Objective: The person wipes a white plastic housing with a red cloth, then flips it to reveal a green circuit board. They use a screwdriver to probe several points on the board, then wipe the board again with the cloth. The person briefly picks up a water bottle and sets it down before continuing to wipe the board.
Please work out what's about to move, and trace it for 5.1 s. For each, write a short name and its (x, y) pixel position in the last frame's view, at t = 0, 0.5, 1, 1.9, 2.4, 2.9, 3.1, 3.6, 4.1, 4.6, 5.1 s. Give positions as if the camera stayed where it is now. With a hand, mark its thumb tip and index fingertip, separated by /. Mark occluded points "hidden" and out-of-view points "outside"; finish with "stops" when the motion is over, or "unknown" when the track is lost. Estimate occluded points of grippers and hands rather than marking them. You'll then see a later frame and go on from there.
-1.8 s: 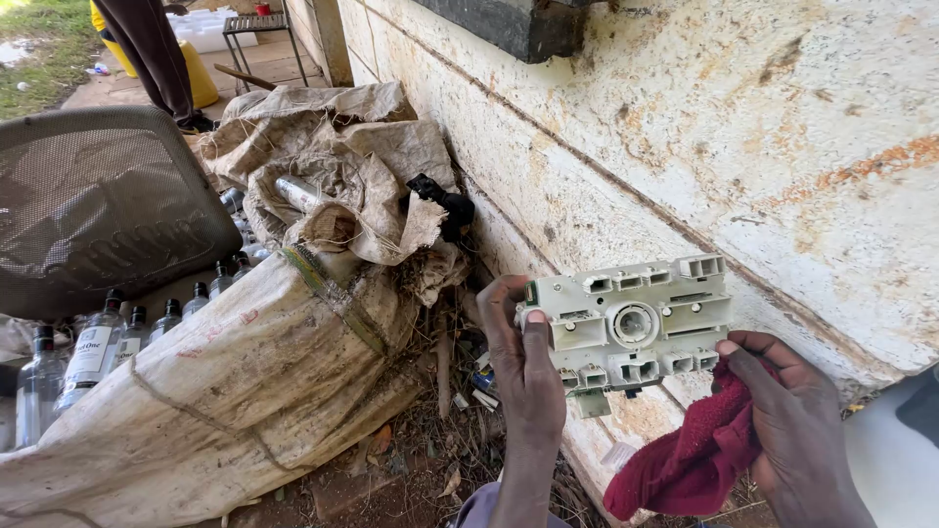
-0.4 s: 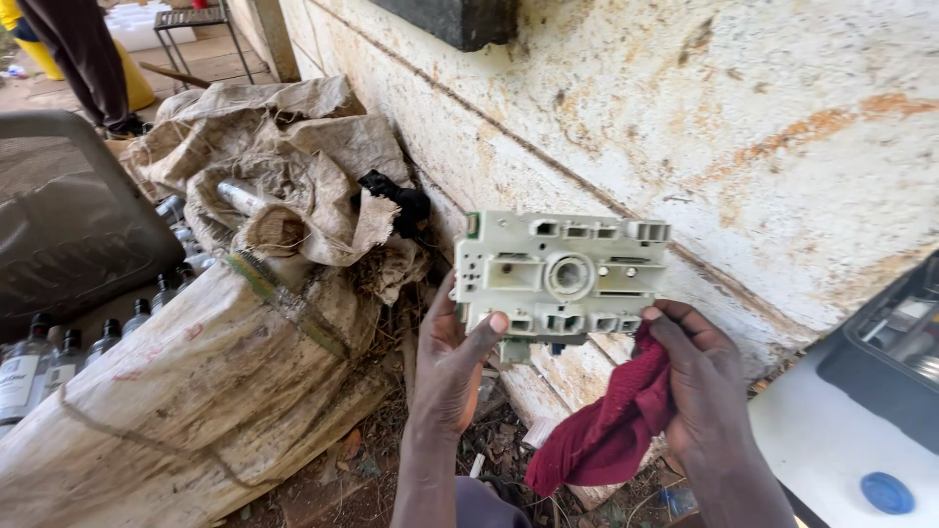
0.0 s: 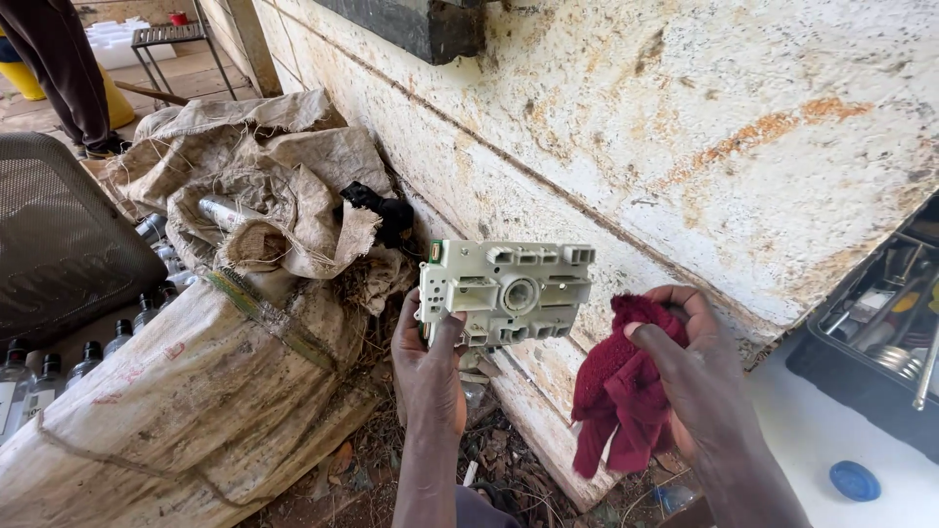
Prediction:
white plastic housing with green circuit board: (514, 295) (539, 317) (538, 321) (541, 330) (556, 342) (557, 343) (560, 346) (533, 338) (522, 331) (526, 343) (578, 274)
red cloth: (622, 384) (596, 344) (579, 339) (592, 394) (612, 368) (620, 382) (646, 390) (714, 382) (658, 396) (660, 445) (630, 418)
left hand: (458, 317)/(416, 288) (491, 331)/(454, 303) (522, 332)/(491, 299) (519, 341)/(499, 308) (539, 349)/(510, 310) (545, 352)/(524, 316) (545, 360)/(526, 320) (466, 335)/(430, 315) (450, 332)/(434, 307) (462, 317)/(441, 269) (418, 342)/(437, 349)
right hand: (630, 323)/(645, 302) (590, 324)/(587, 299) (583, 331)/(570, 306) (588, 339)/(561, 321) (586, 301)/(589, 278) (588, 317)/(589, 301) (592, 320)/(599, 325) (710, 302)/(706, 293) (651, 306)/(649, 302) (604, 363)/(596, 323) (652, 296)/(647, 301)

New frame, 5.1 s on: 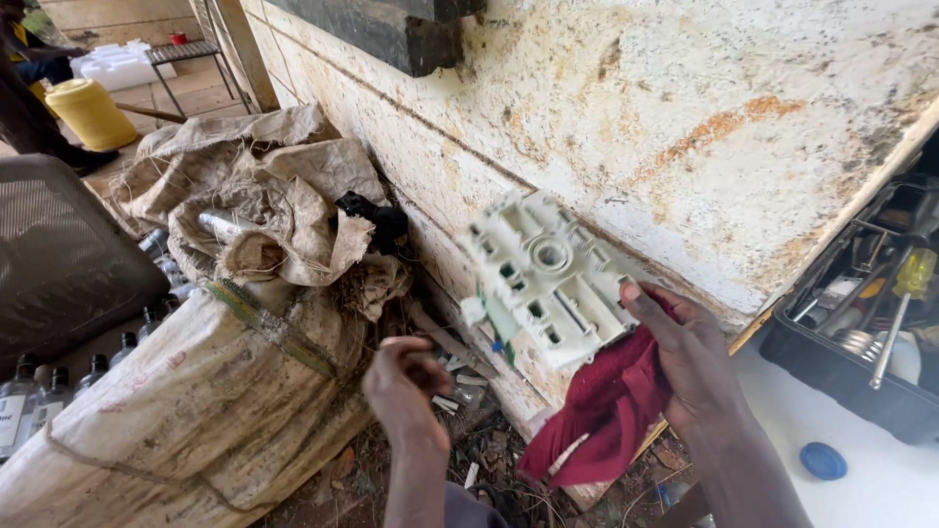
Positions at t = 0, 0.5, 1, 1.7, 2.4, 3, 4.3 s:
white plastic housing with green circuit board: (552, 271) (526, 267) (508, 265) (531, 272) (534, 278) (510, 268) (515, 260)
red cloth: (605, 408) (579, 393) (564, 390) (548, 406) (560, 434) (543, 415) (570, 377)
left hand: (403, 342)/(422, 349) (483, 312)/(492, 325) (473, 298)/(509, 297) (496, 301)/(525, 325) (498, 302)/(529, 327) (478, 306)/(488, 356) (468, 304)/(502, 297)
right hand: (622, 290)/(619, 295) (588, 297)/(587, 291) (548, 344)/(541, 326) (542, 334)/(538, 325) (557, 362)/(555, 365) (548, 347)/(557, 342) (555, 327)/(577, 319)

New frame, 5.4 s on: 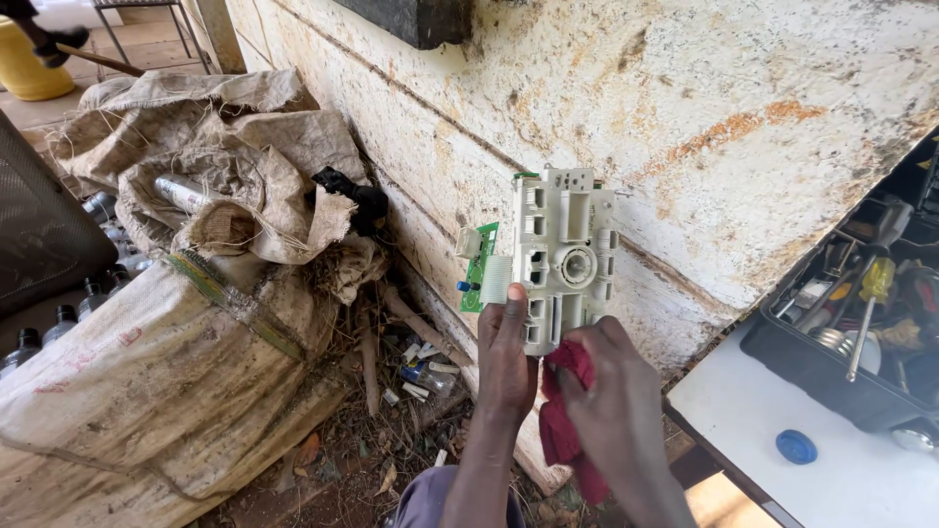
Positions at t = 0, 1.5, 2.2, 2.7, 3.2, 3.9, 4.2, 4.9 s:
white plastic housing with green circuit board: (568, 264) (560, 263) (567, 270) (553, 264) (560, 270) (557, 272) (554, 271) (543, 260)
red cloth: (565, 415) (559, 394) (545, 408) (576, 435) (561, 418) (548, 433) (557, 433) (537, 406)
left hand: (515, 288)/(515, 324) (523, 295)/(513, 311) (530, 297)/(522, 287) (514, 290)/(508, 312) (526, 295)/(509, 291) (517, 297)/(505, 317) (499, 299)/(496, 318) (486, 301)/(503, 296)
right hand: (572, 376)/(565, 339) (548, 378)/(566, 336) (543, 377)/(544, 334) (580, 367)/(584, 345) (565, 377)/(555, 344) (556, 397)/(547, 346) (550, 397)/(550, 351) (552, 363)/(548, 311)

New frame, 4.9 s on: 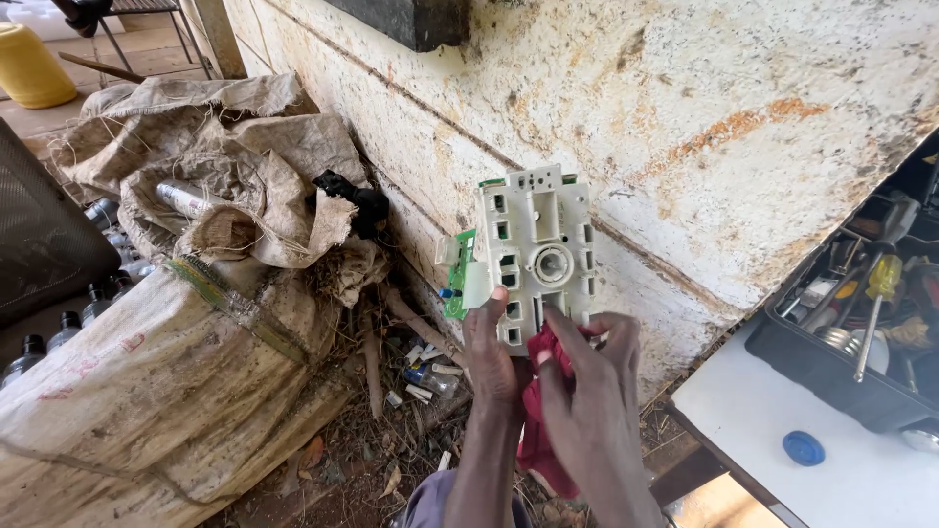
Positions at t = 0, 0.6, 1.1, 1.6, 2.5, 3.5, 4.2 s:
white plastic housing with green circuit board: (544, 263) (535, 263) (556, 271) stops
red cloth: (540, 411) (547, 388) (545, 402) (534, 379) (537, 380) (583, 356) (593, 355)
left hand: (487, 305)/(504, 300) (492, 296)/(497, 300) (516, 299)/(505, 328) (512, 299)/(527, 338) (524, 303)/(531, 342) (520, 306)/(508, 322) (515, 312)/(504, 318)
right hand: (554, 367)/(550, 315) (552, 350)/(562, 312) (562, 344)/(558, 315) (543, 314)/(539, 285) (555, 338)/(542, 302) (574, 324)/(591, 289) (595, 332)/(596, 308)

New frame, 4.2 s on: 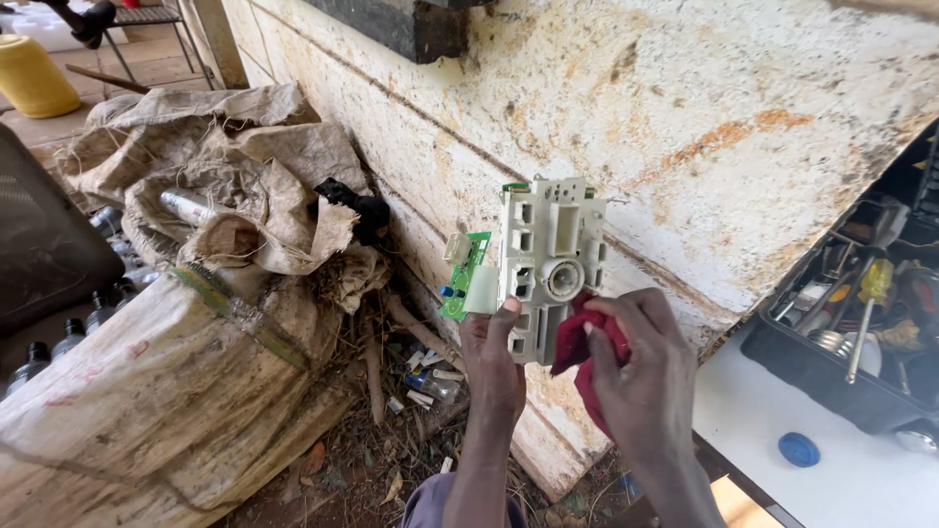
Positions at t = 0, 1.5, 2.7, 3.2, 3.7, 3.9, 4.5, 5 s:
red cloth: (591, 353) (607, 359) (619, 377) (615, 352) (581, 338) (560, 328) (552, 340) (567, 333)
left hand: (515, 311)/(504, 318) (534, 316)/(529, 309) (519, 307)/(520, 316) (520, 309)/(510, 323) (522, 305)/(521, 334) (528, 306)/(538, 314) (513, 302)/(513, 336) (511, 304)/(513, 329)
right hand: (594, 331)/(594, 307) (597, 284)/(606, 288) (610, 304)/(606, 284) (615, 305)/(598, 273) (566, 301)/(561, 269) (554, 314)/(553, 288) (543, 311)/(545, 291) (554, 300)/(553, 279)

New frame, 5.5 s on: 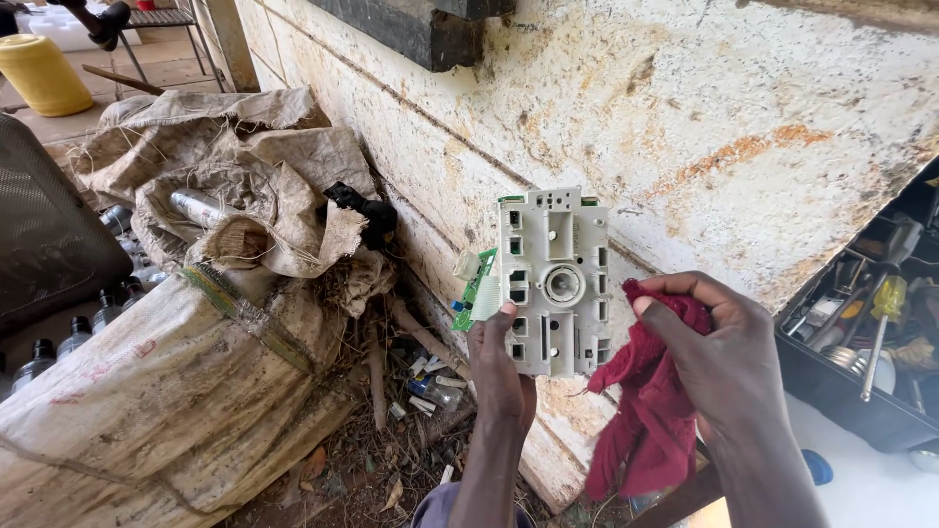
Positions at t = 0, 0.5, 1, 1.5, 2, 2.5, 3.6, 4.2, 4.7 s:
white plastic housing with green circuit board: (558, 285) (557, 283) (547, 281) (554, 286) (534, 286) (511, 277) (554, 289) (585, 298) (595, 300)
red cloth: (648, 392) (640, 375) (641, 365) (622, 375) (617, 411) (635, 430) (599, 398) stops
left hand: (509, 311)/(510, 320) (511, 310)/(504, 317) (487, 315)/(503, 309) (502, 312)/(511, 305) (485, 317)/(489, 312) (474, 310)/(477, 302) (513, 322)/(496, 327) (547, 335)/(517, 313) (557, 336)/(523, 317)
right hand: (638, 301)/(638, 292) (640, 300)/(643, 287) (649, 305)/(639, 275) (623, 322)/(619, 281) (616, 362)/(592, 323) (632, 374)/(629, 351) (599, 341)/(599, 328) (594, 338)/(593, 334) (611, 337)/(613, 327)

